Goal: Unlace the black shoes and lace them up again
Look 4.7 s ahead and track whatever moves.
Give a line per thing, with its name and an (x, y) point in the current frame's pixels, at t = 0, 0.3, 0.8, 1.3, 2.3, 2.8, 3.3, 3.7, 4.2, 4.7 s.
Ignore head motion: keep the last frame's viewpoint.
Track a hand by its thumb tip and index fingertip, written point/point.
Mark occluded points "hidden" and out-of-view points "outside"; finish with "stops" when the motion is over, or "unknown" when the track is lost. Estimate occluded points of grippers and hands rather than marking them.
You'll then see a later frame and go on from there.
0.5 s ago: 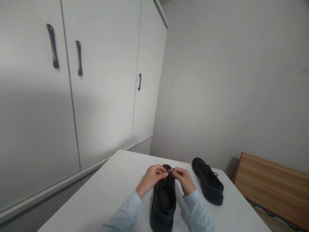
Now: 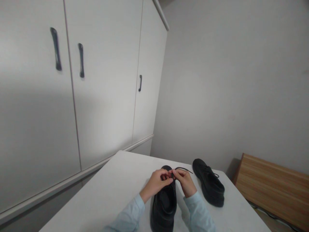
black shoelace: (173, 174) (171, 173) (167, 175) (170, 178) (168, 180) (167, 180) (168, 183) (168, 185) (169, 180) (168, 179)
left hand: (173, 180)/(172, 179) (169, 176)/(170, 176) (165, 168)/(165, 173) (160, 162)/(160, 168) (158, 160)/(157, 167) (161, 171)/(162, 171) (165, 182)/(164, 180) (165, 180)/(165, 180) (162, 182)/(165, 180) (162, 179)/(163, 181)
right hand: (172, 171)/(171, 177) (173, 171)/(170, 172) (181, 169)/(177, 173) (183, 167)/(183, 176) (182, 167)/(179, 170) (175, 171)/(176, 167) (172, 188)/(176, 188) (173, 187)/(170, 193) (171, 177)/(166, 178) (172, 177)/(168, 179)

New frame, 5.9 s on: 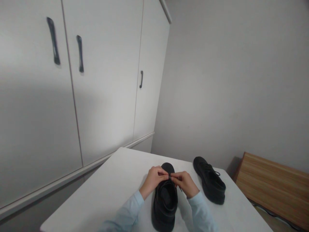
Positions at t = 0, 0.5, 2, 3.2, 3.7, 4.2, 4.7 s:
black shoelace: (169, 177) (169, 177) (170, 178) (169, 180) (169, 179) (169, 179) (192, 166)
left hand: (170, 176)/(169, 177) (170, 179)/(168, 178) (167, 177)/(165, 178) (164, 179)/(162, 181) (162, 181)/(160, 182) (163, 175)/(160, 179) (160, 171)/(160, 173)
right hand: (170, 178)/(168, 183) (170, 178)/(168, 177) (172, 180)/(175, 180) (177, 181)/(179, 183) (178, 186)/(180, 186) (178, 182)/(180, 184) (184, 169)/(183, 168)

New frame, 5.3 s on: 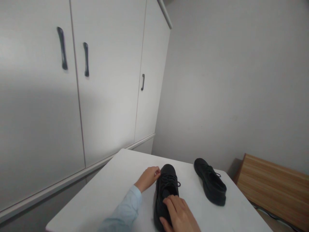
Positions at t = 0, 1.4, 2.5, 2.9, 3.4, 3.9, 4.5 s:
black shoe: (167, 193) (192, 177) stops
left hand: (159, 174)/(160, 175) (158, 174)/(159, 177) (158, 176)/(158, 178) (158, 176)/(159, 178) (163, 188)/(163, 189) (160, 185)/(162, 186) (159, 182)/(161, 185)
right hand: (164, 214)/(163, 202) (199, 184)/(196, 181) (195, 183)/(194, 176) (172, 193)/(170, 195) (166, 202)/(163, 206) (189, 180)/(188, 174) (196, 182)/(196, 177)

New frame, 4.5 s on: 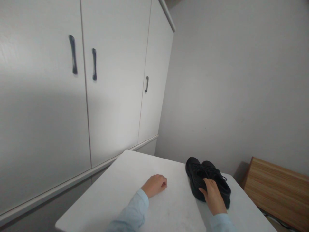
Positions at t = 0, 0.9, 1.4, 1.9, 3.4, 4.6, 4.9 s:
black shoe: (197, 179) (181, 187) (172, 199) (169, 201) (170, 206) (169, 197) (168, 197)
black shoelace: (199, 169) (199, 169) (199, 169) (199, 169) (174, 187) (172, 179) (173, 177)
left hand: (164, 185)/(165, 187) (163, 175)/(164, 177) (167, 172)/(170, 172) (173, 179)/(176, 180) (172, 182)/(173, 183) (170, 174)/(171, 175) (170, 174)/(171, 174)
right hand: (202, 186)/(201, 180) (185, 193)/(183, 195) (170, 217)/(171, 219) (166, 221)/(168, 221) (174, 190)/(175, 186) (173, 182)/(173, 182) (177, 179)/(177, 179)

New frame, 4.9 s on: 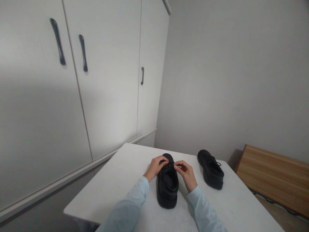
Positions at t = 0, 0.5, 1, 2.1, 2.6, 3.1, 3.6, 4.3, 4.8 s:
left hand: (168, 162)/(169, 162) (167, 160)/(168, 161) (160, 152)/(160, 154) (169, 172)/(169, 166) stops
right hand: (175, 166)/(175, 166) (193, 159)/(193, 160) (186, 162)/(189, 159) (176, 167)/(172, 164) (172, 169)/(170, 169) (172, 169)/(169, 169) (175, 170)/(168, 168) (173, 168)/(173, 167) (173, 169)/(171, 170)

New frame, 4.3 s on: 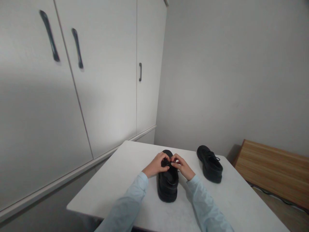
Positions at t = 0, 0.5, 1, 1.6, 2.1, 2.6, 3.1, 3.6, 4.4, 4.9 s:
black shoelace: (170, 162) (170, 162) (173, 161) (177, 166) (170, 160) (165, 162) (169, 162) (172, 161) (174, 159) (176, 161)
left hand: (169, 168)/(169, 162) (169, 168)/(169, 162) (168, 168)/(169, 160) (169, 169)/(169, 166) (165, 157)/(163, 158) (146, 144)/(155, 155) (160, 150)/(163, 151) (168, 163)/(172, 158) stops
right hand: (172, 163)/(172, 163) (173, 165)/(171, 165) (175, 157)/(178, 158) (184, 152)/(183, 156) (177, 158)/(177, 161) (173, 161)/(174, 163) (173, 160)/(174, 162) (173, 158)/(174, 159) (178, 157)/(179, 155) (179, 161)/(178, 159)

